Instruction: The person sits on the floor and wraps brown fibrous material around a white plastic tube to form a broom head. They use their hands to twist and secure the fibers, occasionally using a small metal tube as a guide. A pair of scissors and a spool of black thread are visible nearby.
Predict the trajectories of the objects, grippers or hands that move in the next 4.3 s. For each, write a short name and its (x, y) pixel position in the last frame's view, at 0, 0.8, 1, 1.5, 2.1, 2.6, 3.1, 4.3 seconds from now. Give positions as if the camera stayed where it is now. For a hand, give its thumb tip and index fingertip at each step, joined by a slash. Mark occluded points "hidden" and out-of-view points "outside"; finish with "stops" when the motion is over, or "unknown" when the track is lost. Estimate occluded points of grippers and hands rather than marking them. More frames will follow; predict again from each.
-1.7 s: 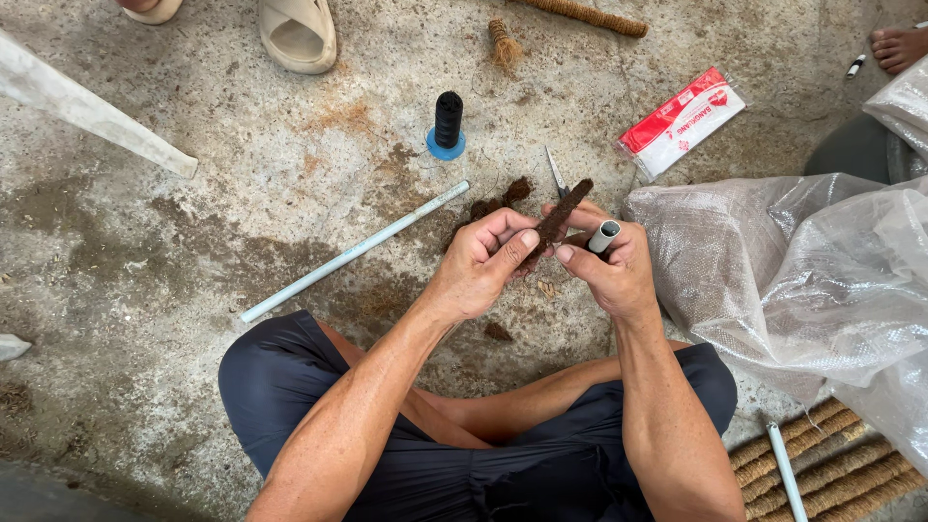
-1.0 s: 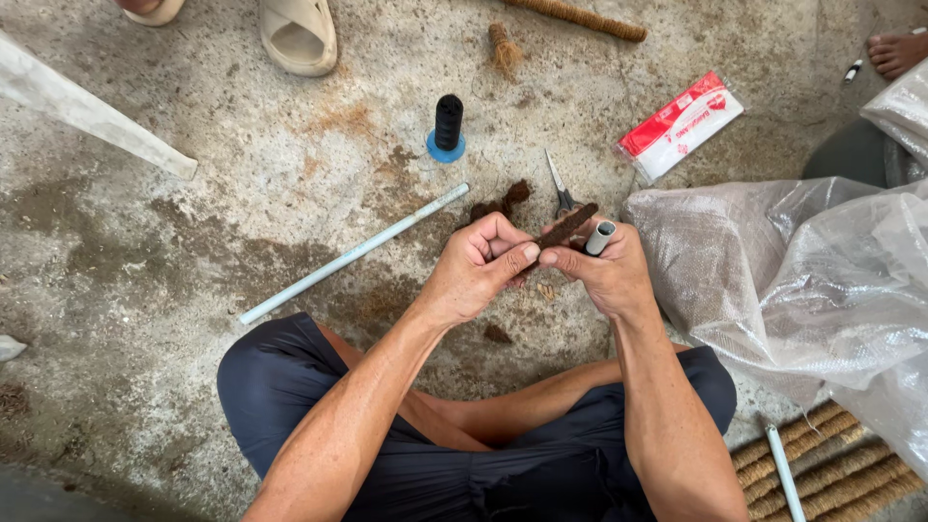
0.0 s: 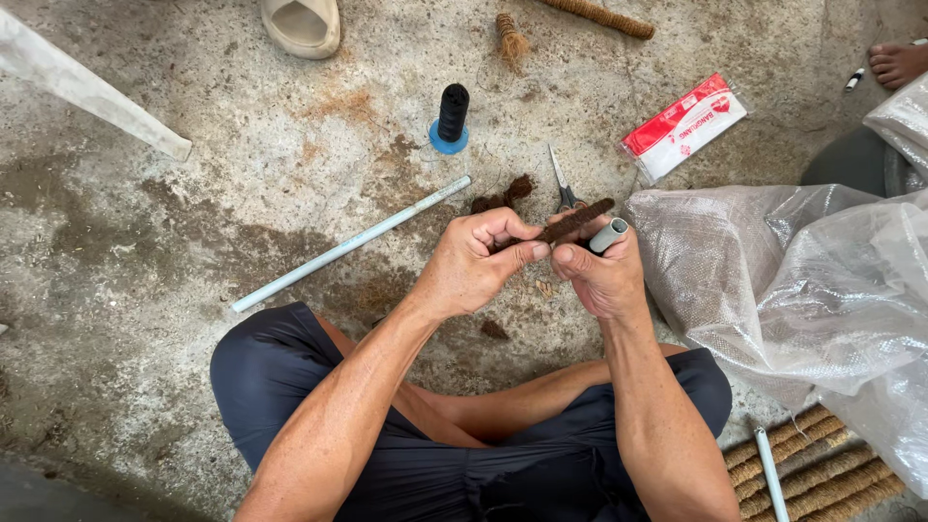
wooden stick wrapped in brown fiber: (554, 232) (547, 221) (535, 208) (532, 214) (541, 278) (543, 280) (555, 287) (540, 275)
short gray tube: (609, 236) (594, 237) (584, 243) (550, 287) (589, 270) (610, 270) (610, 246) (579, 278)
left hand: (542, 250)/(542, 247) (533, 246)/(529, 239) (526, 229)/(517, 223) (522, 230)/(514, 234) (521, 286)/(517, 288) (528, 292)/(518, 298) (539, 299)/(532, 297) (524, 285)/(520, 284)
right hand: (561, 252)/(557, 226) (553, 238)/(561, 227) (544, 242)/(560, 245) (535, 269)/(551, 272) (551, 266)/(580, 265) (559, 267)/(595, 271) (559, 270)/(594, 262) (546, 259)/(569, 260)

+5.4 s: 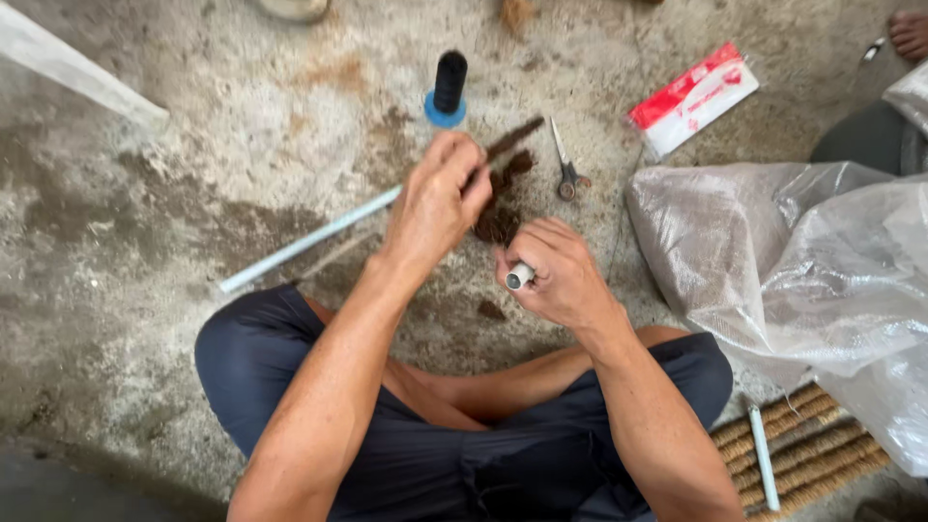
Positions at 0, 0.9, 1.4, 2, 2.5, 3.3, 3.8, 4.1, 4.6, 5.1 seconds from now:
wooden stick wrapped in brown fiber: (496, 148) (562, 269) (498, 158) (513, 208) (540, 264) (525, 174) (513, 167) (520, 189) (528, 257) (536, 207)
short gray tube: (521, 276) (625, 200) (559, 216) (529, 281) (601, 208) (582, 208) (537, 253) (522, 271) (567, 234) (577, 208)
left hand: (483, 174)/(475, 170) (548, 281)/(543, 271) (492, 172)/(475, 166) (496, 218)/(496, 211) (526, 272)/(524, 258) (515, 195)/(509, 179) (508, 184)/(495, 172) (512, 205)/(501, 201) (519, 269)/(509, 257) (528, 221)/(524, 211)
right hand: (492, 261)/(519, 267) (566, 210)/(605, 217) (516, 215)/(538, 238) (519, 262)/(532, 265) (552, 219)/(587, 226) (544, 206)/(559, 226) (511, 236)/(537, 245) (520, 263)/(528, 257) (533, 245)/(557, 245) (543, 217)/(555, 225)

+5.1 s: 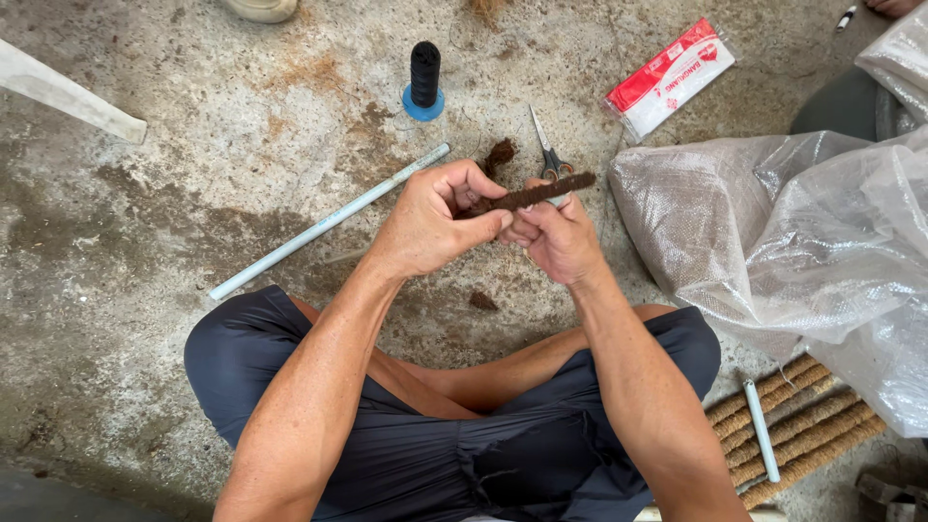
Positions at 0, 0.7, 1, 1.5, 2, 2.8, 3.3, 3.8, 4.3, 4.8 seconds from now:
wooden stick wrapped in brown fiber: (513, 200) (481, 161) (493, 190) (522, 253) (508, 190) (491, 186) (509, 250) (517, 208) (491, 162) (489, 181)
short gray tube: (555, 200) (496, 252) (514, 260) (573, 206) (552, 189) (490, 252) (550, 217) (559, 192) (510, 222) (495, 261)
left hand: (506, 215)/(502, 205) (472, 179)/(461, 172) (473, 209)/(475, 195) (499, 264)/(506, 252) (497, 211)/(492, 196) (472, 205)/(480, 195) (495, 259)/(497, 251) (502, 225)/(502, 218) (483, 181)/(479, 173) (471, 197)/(472, 193)
right hand: (522, 210)/(535, 218) (484, 247)/(498, 244) (500, 245)/(516, 242) (529, 219)/(561, 221) (516, 202)/(535, 211) (496, 245)/(498, 237) (512, 232)/(540, 230) (519, 201)/(534, 217) (479, 223)/(502, 235) (495, 252)/(501, 246)

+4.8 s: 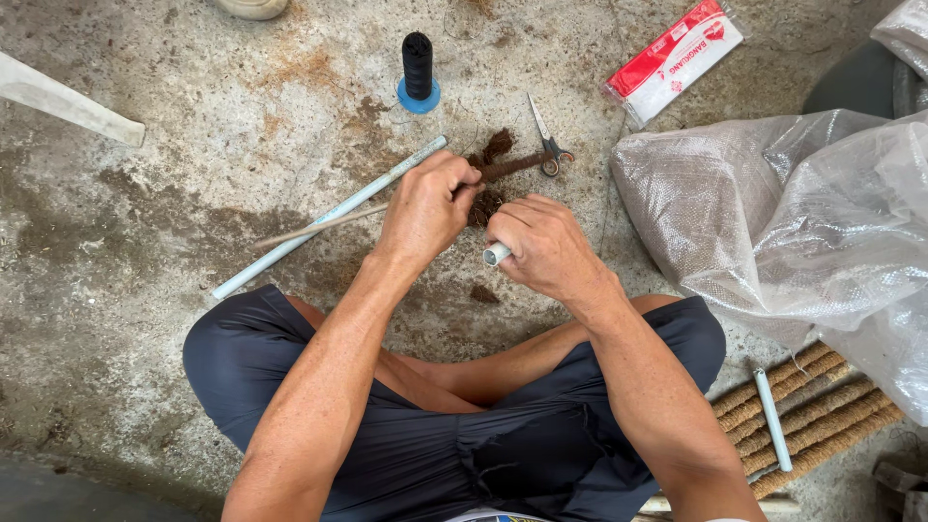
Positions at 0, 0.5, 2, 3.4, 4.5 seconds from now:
wooden stick wrapped in brown fiber: (492, 173) (519, 245) (478, 228) (512, 169) (574, 155)
short gray tube: (497, 254) (563, 199) (508, 237) (546, 179) (607, 170)
left hand: (474, 190)/(474, 185) (498, 251)/(504, 245) (477, 235)/(487, 232) (488, 191)/(481, 169) (386, 280)/(375, 277)
right hand: (498, 245)/(503, 239) (526, 210)/(555, 213) (503, 248)/(506, 235) (512, 183)/(496, 173) (591, 155)/(583, 151)

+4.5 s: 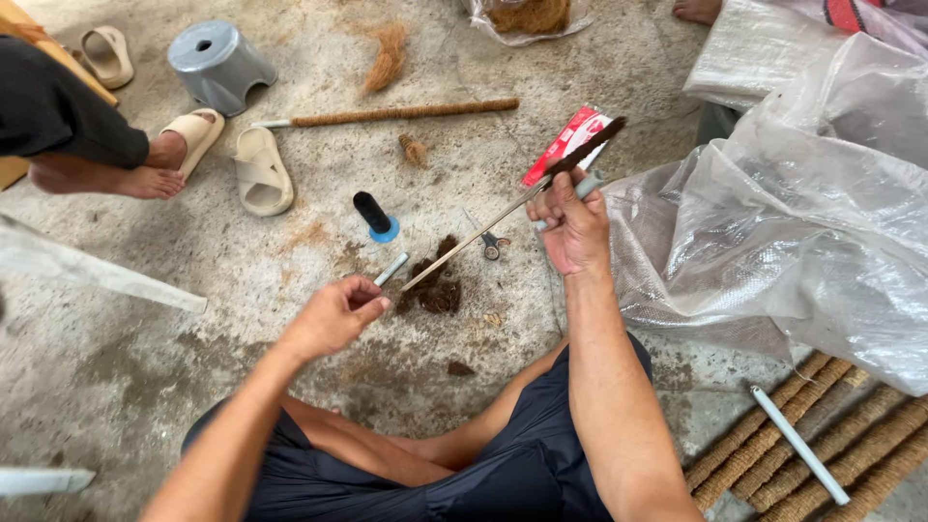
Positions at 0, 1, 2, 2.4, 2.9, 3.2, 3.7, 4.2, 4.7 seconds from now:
wooden stick wrapped in brown fiber: (548, 177) (638, 151) (601, 163) (544, 182) (531, 196) (526, 213) (516, 213) (510, 209) (505, 205)
short gray tube: (583, 188) (679, 173) (640, 188) (582, 196) (571, 207) (573, 211) (562, 213) (549, 212) (545, 211)
small tuft of brown fiber: (460, 368) (452, 309) (428, 233) (443, 225) (507, 221) (516, 226) (508, 228) hidden hidden
left hand: (384, 307)/(378, 304) (444, 323)/(448, 304) (409, 223)/(413, 223) (440, 228)/(435, 217) (500, 245)/(495, 217) (517, 246)/(511, 216) (510, 241)/(507, 216) (509, 244)/(500, 215) (492, 236)/(491, 224)
right hand: (564, 175)/(558, 171) (653, 157)/(640, 142) (608, 176)/(595, 159) (546, 194)/(534, 178) (538, 209)/(520, 196) (541, 214)/(524, 199) (529, 217)/(511, 201) (520, 212)/(505, 201) (518, 212)/(499, 203)

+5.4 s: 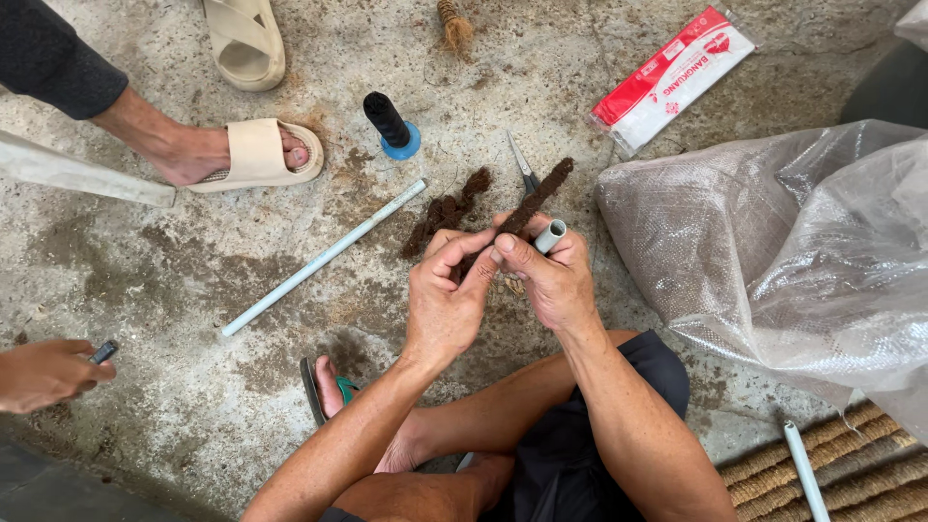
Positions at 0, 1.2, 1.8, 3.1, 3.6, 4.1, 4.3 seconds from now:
wooden stick wrapped in brown fiber: (510, 228) (475, 202) (496, 265) (462, 204) (473, 253) (506, 280) (514, 300)
short gray tube: (548, 238) (492, 272) (525, 269) (472, 294) (493, 295) (540, 254) (564, 238)
left hand: (498, 255)/(498, 236) (464, 221)/(462, 202) (476, 277)/(487, 265) (447, 225)/(446, 208) (457, 261)/(470, 248) (477, 288)/(487, 281) (499, 310)/(501, 297)
right hand: (507, 242)/(500, 225) (488, 279)/(494, 261) (511, 269)/(521, 260) (460, 294)/(480, 286) (490, 282)/(497, 277) (504, 259)/(534, 260) (520, 271)/(559, 262)

